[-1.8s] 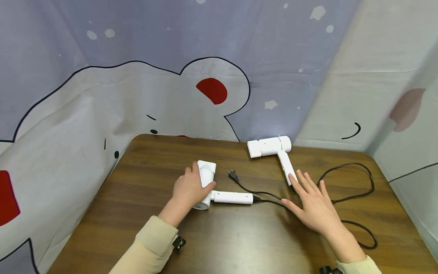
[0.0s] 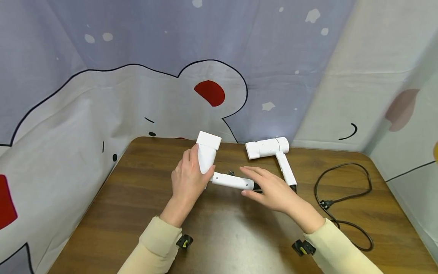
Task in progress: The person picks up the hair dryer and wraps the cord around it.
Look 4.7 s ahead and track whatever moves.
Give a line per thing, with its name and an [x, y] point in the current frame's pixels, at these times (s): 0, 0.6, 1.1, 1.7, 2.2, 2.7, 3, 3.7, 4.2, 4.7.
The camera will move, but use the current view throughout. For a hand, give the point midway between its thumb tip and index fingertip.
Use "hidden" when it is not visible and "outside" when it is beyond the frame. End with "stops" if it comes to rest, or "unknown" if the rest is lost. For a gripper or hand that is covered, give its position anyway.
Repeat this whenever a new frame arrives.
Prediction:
white hair dryer with black cord: [209, 166] [211, 163] [213, 164] [217, 165] [215, 171] [214, 172] [214, 172] [205, 168] [203, 162] [202, 159]
left hand: [205, 156] [209, 153] [212, 154] [203, 150] [199, 148] [211, 160] [214, 163] [204, 158] [200, 152] [197, 150]
right hand: [242, 179] [237, 178] [238, 181] [243, 179] [243, 182] [243, 184] [242, 183] [262, 180] [277, 187] [269, 187]

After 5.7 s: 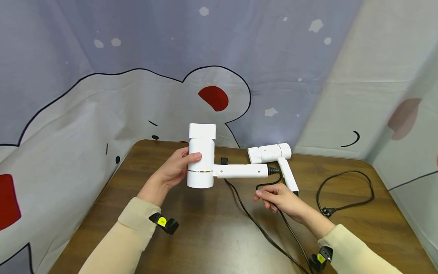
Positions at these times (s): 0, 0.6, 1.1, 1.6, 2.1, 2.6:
white hair dryer with black cord: [208, 164] [207, 174] [205, 171] [203, 166] stops
left hand: [206, 153] [206, 165] [204, 162] [200, 156] stops
right hand: [255, 195] [264, 178] [256, 177] [254, 179] [250, 183] [251, 190]

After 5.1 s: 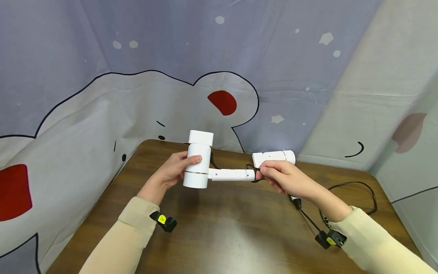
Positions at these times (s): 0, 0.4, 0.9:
white hair dryer with black cord: [204, 168] [203, 162] [201, 157]
left hand: [202, 157] [199, 152] [197, 148]
right hand: [259, 175] [255, 182] [249, 194]

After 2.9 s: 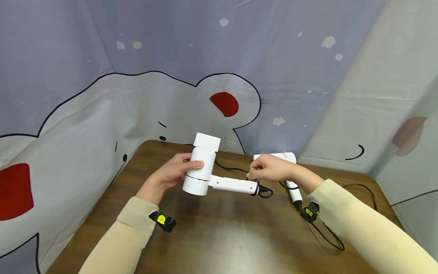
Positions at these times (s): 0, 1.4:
white hair dryer with black cord: [206, 173] [202, 161]
left hand: [206, 163] [199, 152]

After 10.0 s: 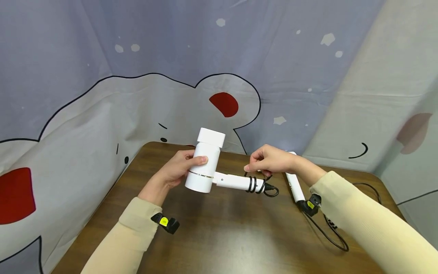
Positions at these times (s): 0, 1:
white hair dryer with black cord: [209, 169] [204, 157]
left hand: [209, 159] [200, 149]
right hand: [252, 171] [245, 155]

